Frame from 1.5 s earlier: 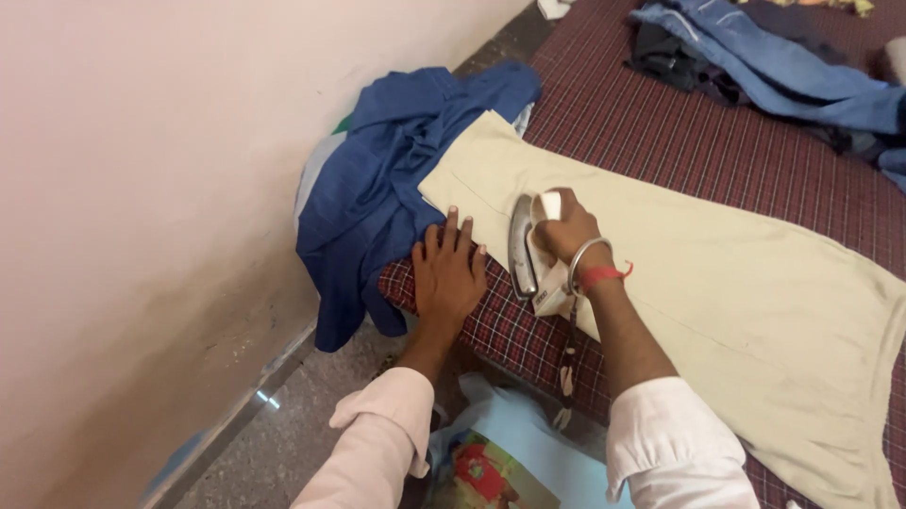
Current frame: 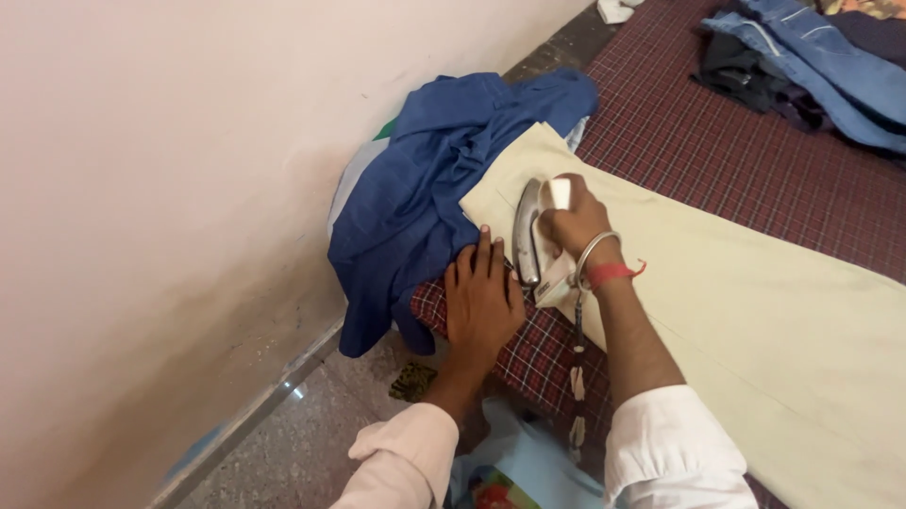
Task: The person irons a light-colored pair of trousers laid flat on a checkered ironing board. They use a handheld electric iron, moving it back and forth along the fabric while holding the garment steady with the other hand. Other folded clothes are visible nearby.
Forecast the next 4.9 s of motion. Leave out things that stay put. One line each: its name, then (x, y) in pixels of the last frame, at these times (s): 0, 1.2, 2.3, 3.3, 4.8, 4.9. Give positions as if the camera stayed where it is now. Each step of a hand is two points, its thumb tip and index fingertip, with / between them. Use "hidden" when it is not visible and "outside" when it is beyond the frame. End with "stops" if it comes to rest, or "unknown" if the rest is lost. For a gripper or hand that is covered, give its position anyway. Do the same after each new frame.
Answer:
electric iron with cream handle: (545, 235) (522, 215) (790, 494) (850, 473) (901, 473) outside
right hand: (546, 217)/(555, 180) (528, 195)/(529, 159) (788, 472)/(795, 439) (884, 447)/outside outside outside

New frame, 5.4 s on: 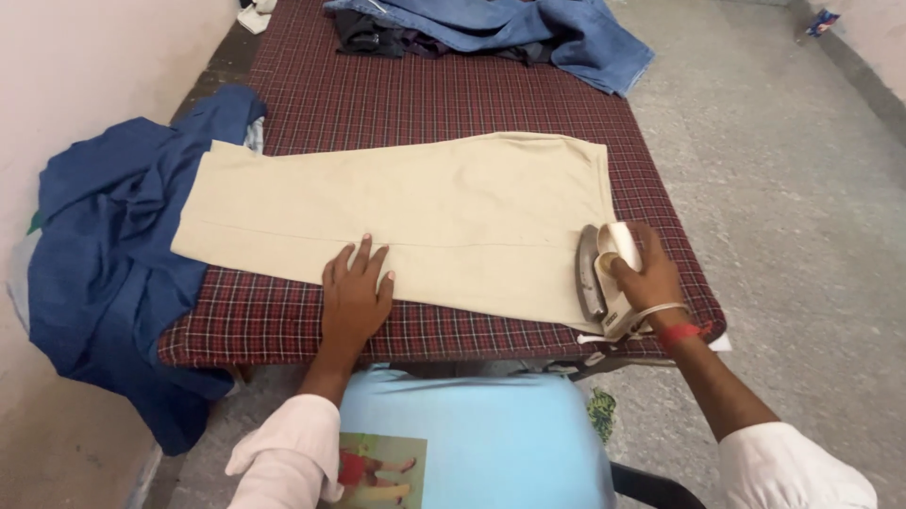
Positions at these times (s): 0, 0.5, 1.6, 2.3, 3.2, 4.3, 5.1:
electric iron with cream handle: (606, 279) (598, 235) (589, 227) (577, 233) (566, 198) (533, 186) (510, 225)
right hand: (612, 260)/(631, 224) (606, 221)/(619, 187) (598, 212)/(611, 176) (586, 216)/(596, 180) (572, 171)/(591, 147) (538, 159)/(560, 147) (513, 199)/(535, 191)

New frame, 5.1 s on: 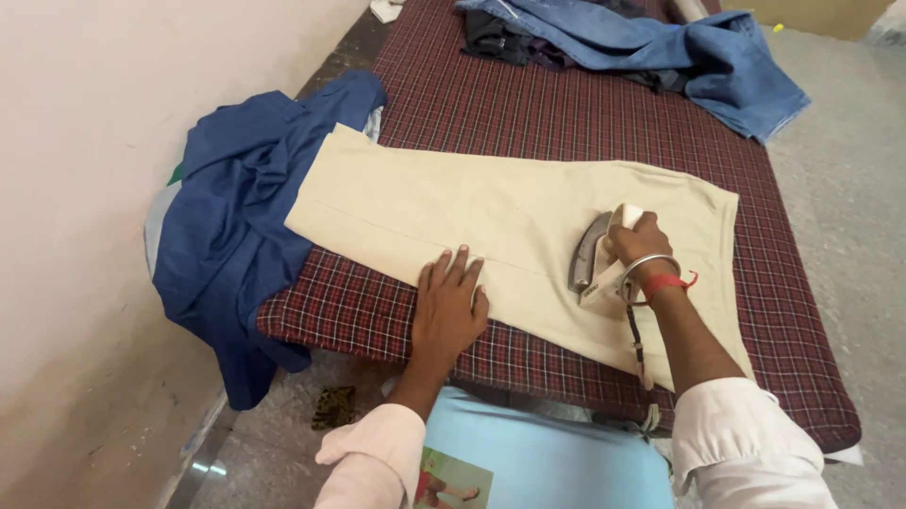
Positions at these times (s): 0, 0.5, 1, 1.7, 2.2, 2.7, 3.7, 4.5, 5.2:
electric iron with cream handle: (603, 256) (618, 213) (588, 234) (583, 217) (588, 203) (693, 248) (681, 233) (576, 223) (550, 272)
left hand: (480, 290)/(475, 259) (479, 279)/(463, 243) (478, 283)/(461, 246) (479, 280)/(460, 246) (474, 281)/(454, 244) (473, 282)/(451, 249) stops
right hand: (614, 230)/(638, 225) (632, 186)/(645, 181) (601, 210)/(616, 204) (596, 190)/(608, 184) (601, 175)/(622, 167) (711, 224)/(740, 223) (695, 215)/(702, 209) (584, 195)/(602, 185) (554, 251)/(567, 234)

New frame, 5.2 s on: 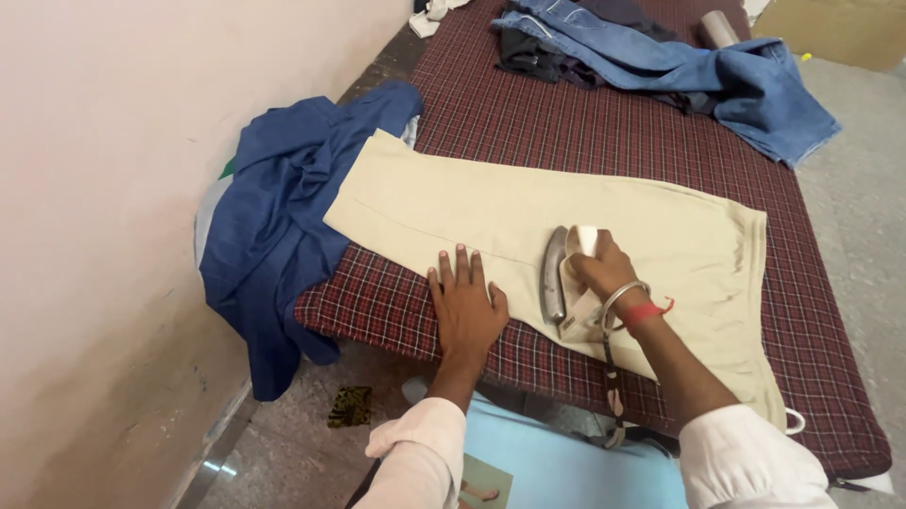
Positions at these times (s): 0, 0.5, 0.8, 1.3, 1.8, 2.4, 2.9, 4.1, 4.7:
electric iron with cream handle: (571, 280) (561, 233) (556, 222) (548, 274) (543, 273) (540, 210) (527, 233) (498, 196) (486, 247)
left hand: (491, 287)/(472, 252) (492, 283)/(472, 249) (490, 283)/(473, 252) (494, 289)/(477, 257) (452, 275)/(440, 247) (448, 269)/(432, 238) (447, 271)/(429, 240) stops
right hand: (576, 259)/(590, 244) (566, 207)/(579, 197) (563, 196)/(573, 187) (552, 251)/(565, 238) (549, 251)/(558, 239) (550, 182)/(556, 179) (531, 207)/(544, 198) (504, 168)/(508, 163) (489, 225)/(500, 213)

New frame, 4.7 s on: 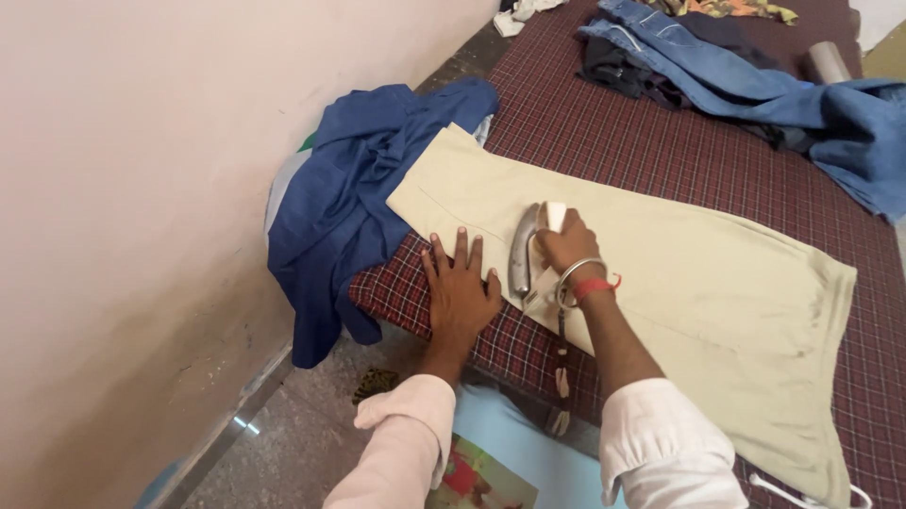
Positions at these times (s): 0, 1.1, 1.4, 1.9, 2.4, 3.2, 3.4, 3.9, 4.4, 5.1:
electric iron with cream handle: (538, 254) (516, 198) (516, 220) (510, 250) (496, 194) (493, 227) (488, 241) (473, 196) (470, 174) (456, 211)
left hand: (493, 273)/(476, 238) (489, 269)/(464, 227) (485, 266)/(463, 226) (482, 259)/(458, 234) (485, 256)/(457, 228) (479, 266)/(461, 232) (479, 264)/(459, 234) (481, 253)/(461, 226) stops
right hand: (545, 233)/(556, 223) (525, 172)/(530, 168) (519, 195)/(532, 184) (512, 226)/(522, 215) (502, 171)/(509, 163) (494, 206)/(500, 195) (488, 225)/(491, 212) (477, 174)/(477, 163) (471, 156)/(474, 146) (456, 199)/(461, 185)

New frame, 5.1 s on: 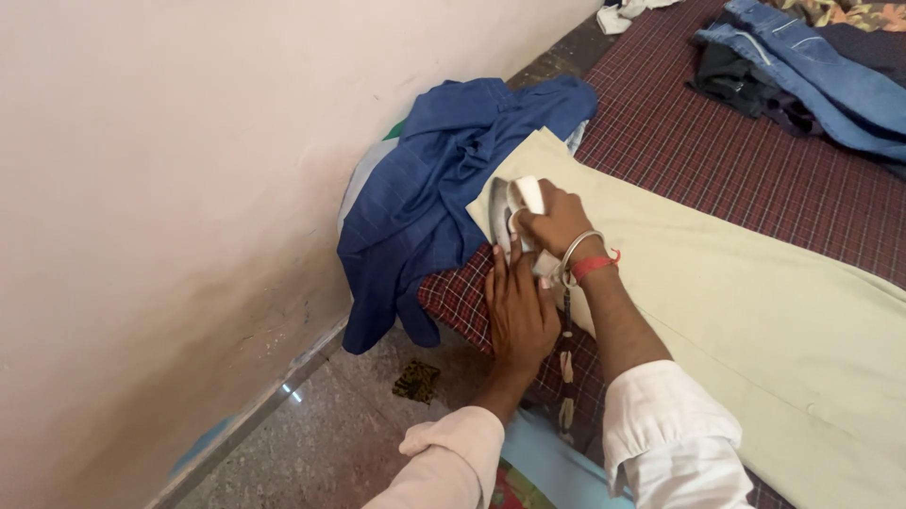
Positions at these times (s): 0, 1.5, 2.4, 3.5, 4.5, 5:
electric iron with cream handle: (520, 225) (628, 338) (642, 258) (730, 457) (837, 447) (830, 415)
right hand: (522, 213)/(529, 198) (632, 314)/(649, 291) (649, 237)/(661, 225) (735, 439)/(749, 419) (858, 424)/(877, 424) (850, 398)/(868, 393)

